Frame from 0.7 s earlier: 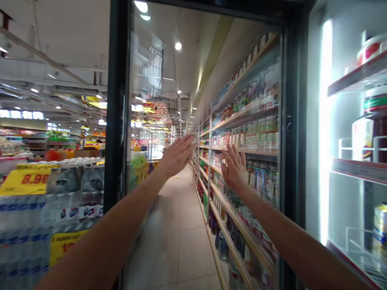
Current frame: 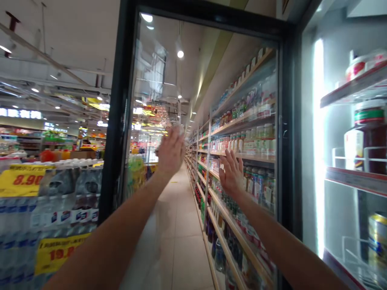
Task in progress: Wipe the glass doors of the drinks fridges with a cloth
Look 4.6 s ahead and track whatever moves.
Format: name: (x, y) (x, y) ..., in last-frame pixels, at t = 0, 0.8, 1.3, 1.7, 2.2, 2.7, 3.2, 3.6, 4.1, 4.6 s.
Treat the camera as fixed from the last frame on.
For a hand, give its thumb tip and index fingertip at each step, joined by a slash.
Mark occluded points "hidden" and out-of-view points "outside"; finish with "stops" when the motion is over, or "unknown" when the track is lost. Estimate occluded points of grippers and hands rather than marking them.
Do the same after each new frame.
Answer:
crumpled whitish cloth: (174, 135) (146, 164) (165, 170) (169, 175) (189, 180) (202, 170) (195, 156) (192, 150) (191, 166) (263, 143)
black-framed glass fridge door: (197, 169) (198, 170) (203, 173) (210, 174) (199, 168) (195, 164) (194, 167) (197, 167) (203, 174) (196, 168)
left hand: (182, 146)/(184, 134) (157, 178)/(157, 162) (165, 184)/(170, 169) (167, 187)/(172, 173) (182, 187)/(192, 177) (195, 178)/(204, 167) (190, 164)/(197, 150) (191, 160)/(195, 145) (181, 183)/(176, 160) (170, 185)/(166, 166)
right hand: (221, 168)/(219, 156) (220, 168)/(219, 155) (220, 168)/(219, 155) (219, 168)/(219, 156) (221, 168)/(219, 156) (221, 168)/(219, 156) (223, 168)/(220, 157) (223, 168)/(220, 157) (188, 172)/(191, 155) (252, 144)/(253, 134)

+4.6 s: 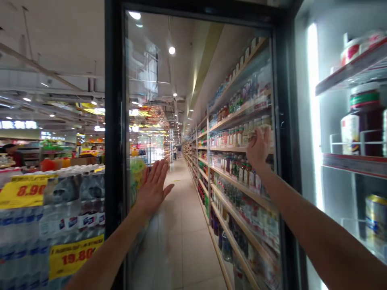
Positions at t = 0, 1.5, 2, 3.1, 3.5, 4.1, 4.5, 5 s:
crumpled whitish cloth: (261, 135) (217, 121) (205, 151) (274, 169) (259, 169) (238, 166) (253, 167) (235, 166)
right hand: (250, 137)/(250, 127) (211, 137)/(207, 126) (209, 161)/(203, 150) (259, 176)/(264, 163) (251, 180)/(252, 168) (231, 181)/(232, 167) (241, 180)/(245, 166) (228, 183)/(228, 169)

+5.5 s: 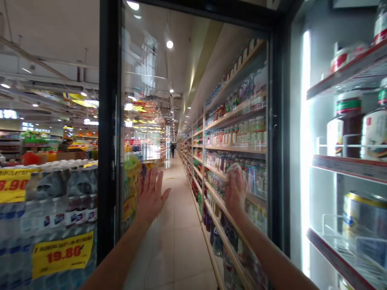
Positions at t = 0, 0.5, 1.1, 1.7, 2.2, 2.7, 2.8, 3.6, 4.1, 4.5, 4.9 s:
crumpled whitish cloth: (233, 172) (238, 177) (228, 164) (193, 176) (184, 189) (211, 179) (249, 168) (207, 170) (190, 170) (202, 178) (160, 162)
right hand: (229, 187)/(229, 174) (236, 191)/(237, 179) (224, 179)/(220, 167) (203, 184)/(194, 174) (193, 188)/(184, 181) (219, 191)/(211, 182) (241, 183)/(241, 170) (206, 185)/(206, 170) (218, 175)/(220, 160) stops

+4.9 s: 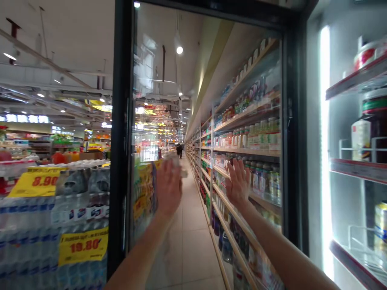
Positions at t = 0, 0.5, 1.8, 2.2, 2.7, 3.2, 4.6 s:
crumpled whitish cloth: (173, 164) (198, 176) (185, 147) (177, 146) (204, 152) (204, 185) (171, 152)
left hand: (183, 182)/(187, 170) (194, 190)/(201, 179) (192, 163)/(195, 152) (190, 165)/(192, 153) (203, 166)/(208, 155) (191, 191)/(200, 181) (180, 167)/(182, 155)

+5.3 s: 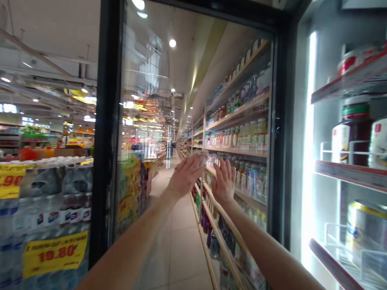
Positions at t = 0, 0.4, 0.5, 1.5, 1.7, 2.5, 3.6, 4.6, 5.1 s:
crumpled whitish cloth: (200, 160) (214, 154) (207, 152) (167, 159) (188, 160) (237, 149) (192, 159) (212, 155) (225, 142)
black-framed glass fridge door: (188, 165) (186, 161) (186, 162) (193, 166) (196, 170) (193, 168) stops
left hand: (190, 168)/(198, 159) (208, 162)/(215, 154) (201, 160)/(208, 151) (161, 190)/(151, 167) (161, 192)/(153, 168) (160, 192)/(153, 172) (160, 192)/(153, 172) (163, 180)/(154, 160) (162, 180)/(154, 161)
right hand: (214, 176)/(213, 164) (214, 175)/(213, 163) (213, 175)/(213, 163) (161, 173)/(165, 159) (190, 172)/(187, 168) (231, 164)/(233, 149) (201, 167)/(191, 156) (216, 163)/(213, 150) (214, 161)/(214, 146)

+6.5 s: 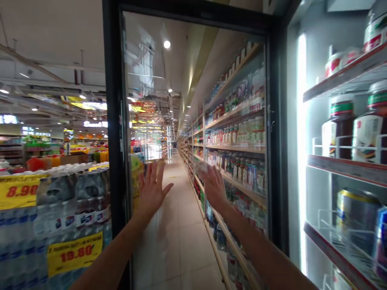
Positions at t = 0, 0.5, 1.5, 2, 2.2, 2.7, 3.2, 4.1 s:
crumpled whitish cloth: (202, 170) (205, 170) (218, 143) (206, 148) (192, 160) (211, 144) (184, 169) (145, 135)
black-framed glass fridge door: (197, 167) (196, 166) (198, 166) (197, 166) (199, 168) (204, 167) stops
right hand: (214, 179)/(207, 169) (216, 176)/(210, 165) (211, 160)/(210, 146) (207, 165)/(203, 152) (202, 169)/(194, 159) (206, 164)/(204, 151) (198, 179)/(197, 163) (209, 171)/(208, 158)

